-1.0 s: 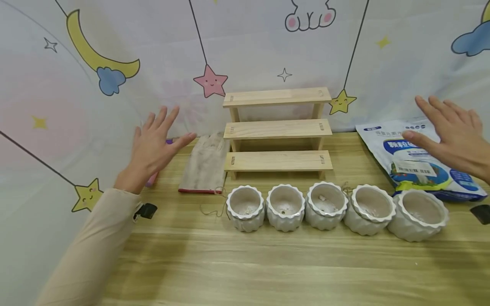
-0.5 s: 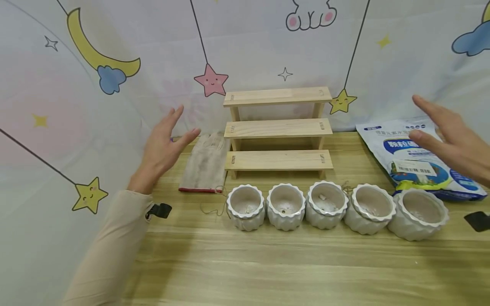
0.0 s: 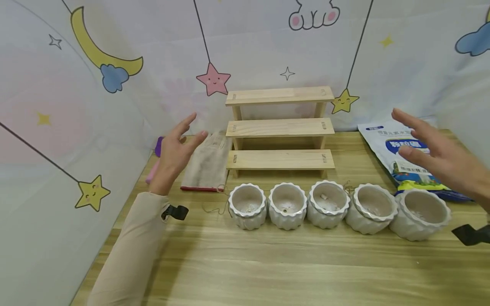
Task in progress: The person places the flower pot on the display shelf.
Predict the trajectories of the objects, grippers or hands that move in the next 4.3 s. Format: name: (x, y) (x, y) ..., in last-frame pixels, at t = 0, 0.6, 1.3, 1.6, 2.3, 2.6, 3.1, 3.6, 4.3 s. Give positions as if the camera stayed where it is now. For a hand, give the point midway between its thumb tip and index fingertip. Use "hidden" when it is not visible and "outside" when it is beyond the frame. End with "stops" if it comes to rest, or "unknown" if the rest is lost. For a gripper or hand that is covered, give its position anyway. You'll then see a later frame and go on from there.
left hand: (199, 123) (207, 132) (219, 143) (221, 147) (225, 153) (227, 155) stops
right hand: (389, 130) (377, 145) (383, 161) (390, 165) (408, 169) (414, 172) (415, 174) (415, 178) (414, 185)

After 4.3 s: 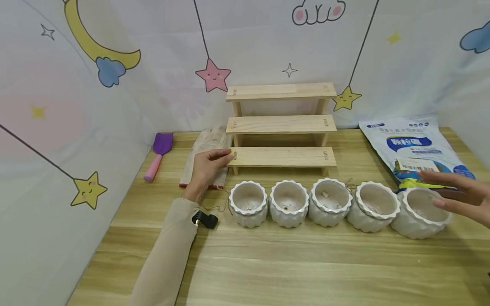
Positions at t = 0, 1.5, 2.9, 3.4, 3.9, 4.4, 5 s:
white ribbed ceramic flower pot: (422, 212) (423, 212) (415, 163) (388, 148) (358, 139) (341, 124) (319, 106)
right hand: (416, 184) (416, 200) (414, 152) (384, 135) (357, 128) (340, 114) (316, 94)

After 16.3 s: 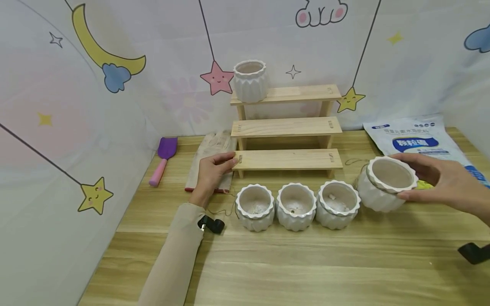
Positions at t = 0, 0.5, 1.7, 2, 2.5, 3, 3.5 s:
white ribbed flower pot with twine: (387, 184) (385, 172) (342, 130) (330, 119) (315, 104) (299, 91) hidden
right hand: (386, 175) (386, 164) (344, 121) (332, 110) (314, 96) (298, 83) unknown

